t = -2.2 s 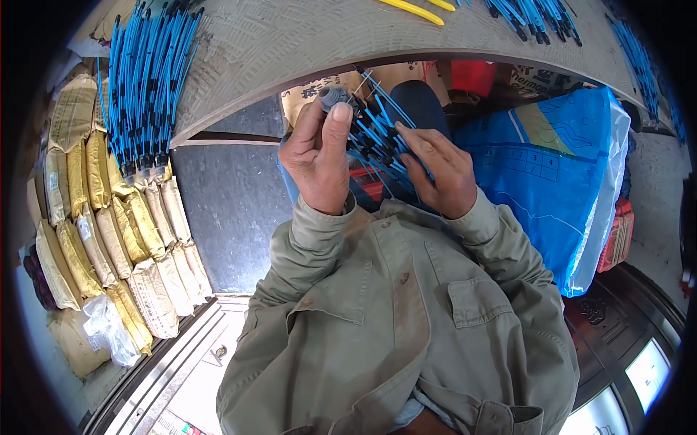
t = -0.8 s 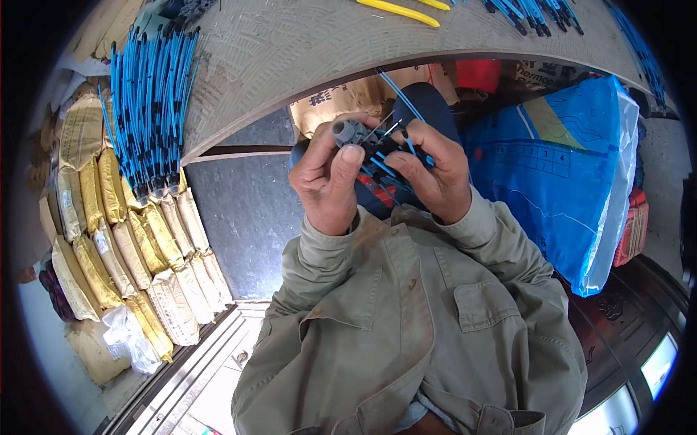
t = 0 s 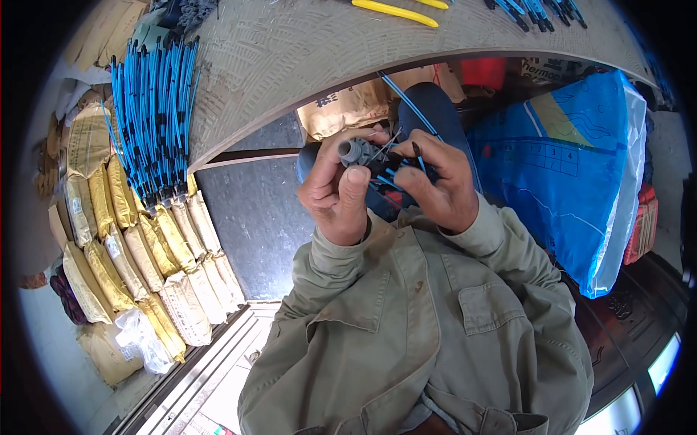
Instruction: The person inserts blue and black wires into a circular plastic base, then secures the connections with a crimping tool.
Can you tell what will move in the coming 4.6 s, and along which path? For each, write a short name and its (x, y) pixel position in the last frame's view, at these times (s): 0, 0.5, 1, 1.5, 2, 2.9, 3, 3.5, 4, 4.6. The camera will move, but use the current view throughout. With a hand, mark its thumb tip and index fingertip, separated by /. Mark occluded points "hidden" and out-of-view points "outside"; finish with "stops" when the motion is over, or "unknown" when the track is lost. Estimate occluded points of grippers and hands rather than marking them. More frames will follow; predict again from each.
gray circular base with blue and black wires: (379, 165) (388, 173) (394, 176) (396, 179) (395, 181) (397, 173) (396, 174) (385, 179) (381, 176) (394, 183)
left hand: (358, 168)/(367, 136) (373, 179)/(376, 142) (374, 187)/(384, 145) (374, 190)/(387, 148) (378, 198)/(392, 149) (388, 172)/(379, 139) (381, 171)/(374, 140) (357, 180)/(364, 146) (338, 183)/(356, 143) (357, 190)/(364, 151)
right hand: (389, 175)/(398, 160) (396, 179)/(403, 166) (404, 192)/(414, 179) (400, 199)/(414, 184) (406, 195)/(417, 184) (403, 189)/(412, 169) (403, 187)/(412, 164) (399, 181)/(403, 164) (389, 185)/(397, 171) (413, 190)/(417, 167)

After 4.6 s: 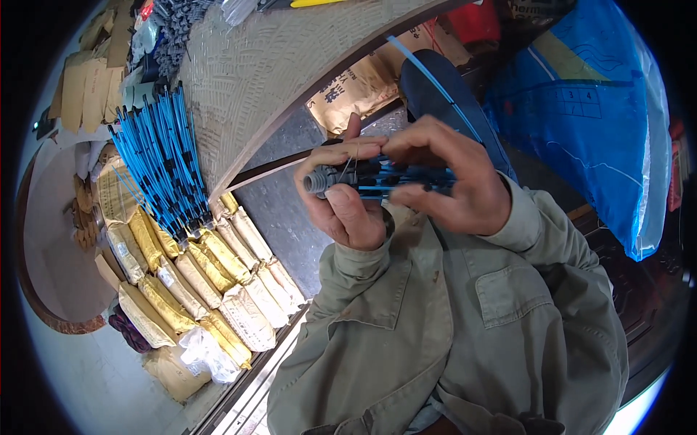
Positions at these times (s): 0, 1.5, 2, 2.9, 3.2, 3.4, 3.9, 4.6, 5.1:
gray circular base with blue and black wires: (372, 178) (380, 158) (376, 155) (362, 151) (362, 151) (362, 167) (367, 173) (364, 167) (381, 177)
left hand: (328, 197)/(335, 153) (327, 148)/(335, 121) (327, 132)/(332, 112) (358, 142)/(349, 124) (351, 151)/(347, 126) (344, 176)/(348, 137) (345, 196)/(356, 143) (329, 184)/(343, 136) (379, 198)/(369, 147)
right hand: (397, 180)/(397, 154) (407, 137)/(401, 137) (402, 133)/(384, 115) (390, 137)/(389, 123) (400, 148)/(384, 137) (407, 159)/(382, 150) (406, 164)/(386, 155) (395, 160)/(375, 144) (428, 177)/(400, 159)

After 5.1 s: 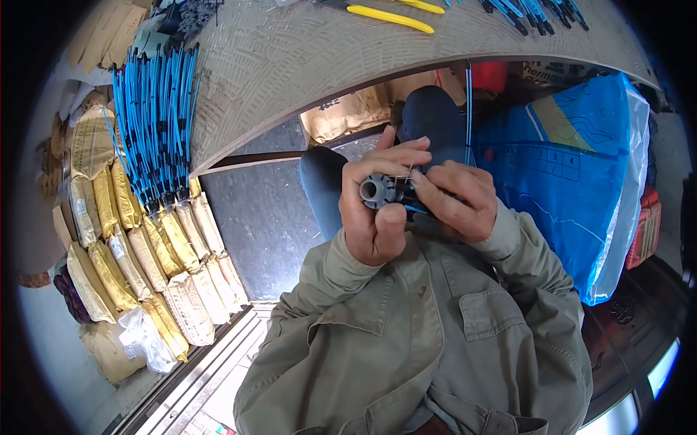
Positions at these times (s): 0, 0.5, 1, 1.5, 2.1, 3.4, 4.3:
gray circular base with blue and black wires: (394, 194) (403, 209) (392, 219) (284, 251) (272, 230) (285, 235) (301, 255)
yellow-handled crimping pliers: (387, 11) (387, 11) (387, 11) outside (321, 160) (346, 188) (374, 247)
left hand: (400, 212)/(393, 164) (430, 202)/(413, 184) (399, 204)/(376, 194) (299, 232)/(278, 231) (289, 224)/(270, 215) (301, 235)/(272, 210) (333, 299)/(325, 236)
right hand: (428, 203)/(416, 182) (437, 215)/(444, 199) (441, 213)/(439, 200) outside (327, 143)/(312, 134) (375, 184)/(353, 158) (422, 270)/(395, 240)

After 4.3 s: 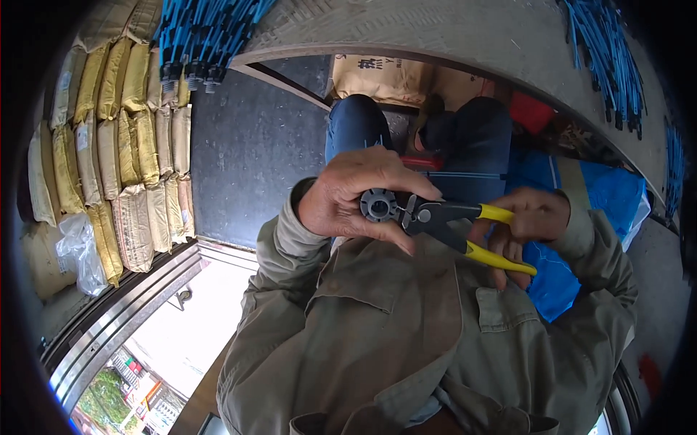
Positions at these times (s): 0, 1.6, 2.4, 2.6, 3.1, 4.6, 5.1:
gray circular base with blue and black wires: (380, 206) (376, 173) (397, 182) (434, 205) (326, 208) (334, 183) (323, 169)
yellow-handled crimping pliers: (460, 225) (419, 229) (448, 128) (481, 143) (508, 176) (428, 168) (408, 152)
left hand: (397, 267)/(428, 195) (386, 253)/(421, 161) (425, 273)/(362, 108) (466, 216)/(447, 146) (360, 207)/(347, 180) (366, 185)/(357, 178) (359, 178)/(347, 167)
right hand: (514, 260)/(470, 225) (484, 236)/(461, 272) (421, 171)/(414, 156) (443, 182)/(435, 169) (469, 160)/(464, 138) (440, 107)/(458, 124) (431, 96)/(430, 102)

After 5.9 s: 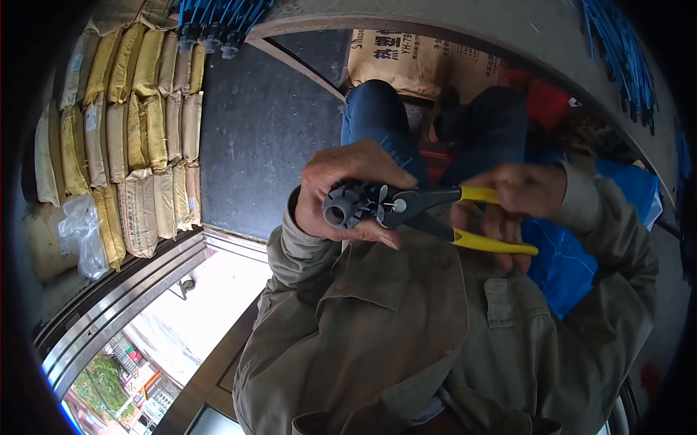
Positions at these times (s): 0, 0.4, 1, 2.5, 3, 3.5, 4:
gray circular base with blue and black wires: (354, 202) (361, 186) (370, 172) (361, 156) (357, 152) (380, 164) (386, 144)
yellow-handled crimping pliers: (449, 214) (466, 205) (464, 187) (466, 146) (431, 166) (484, 156) (485, 145)
left hand: (396, 254)/(405, 177) (400, 238)/(406, 160) (411, 221)/(418, 145) (411, 198)/(394, 135) (401, 205)/(381, 135) (384, 225)/(407, 134) (424, 194)/(418, 118)
right hand: (499, 242)/(495, 181) (512, 231)/(483, 174) (526, 228)/(482, 192) (492, 176)/(498, 139) (450, 189)/(454, 159) (510, 185)/(501, 155) (519, 177)/(515, 147)

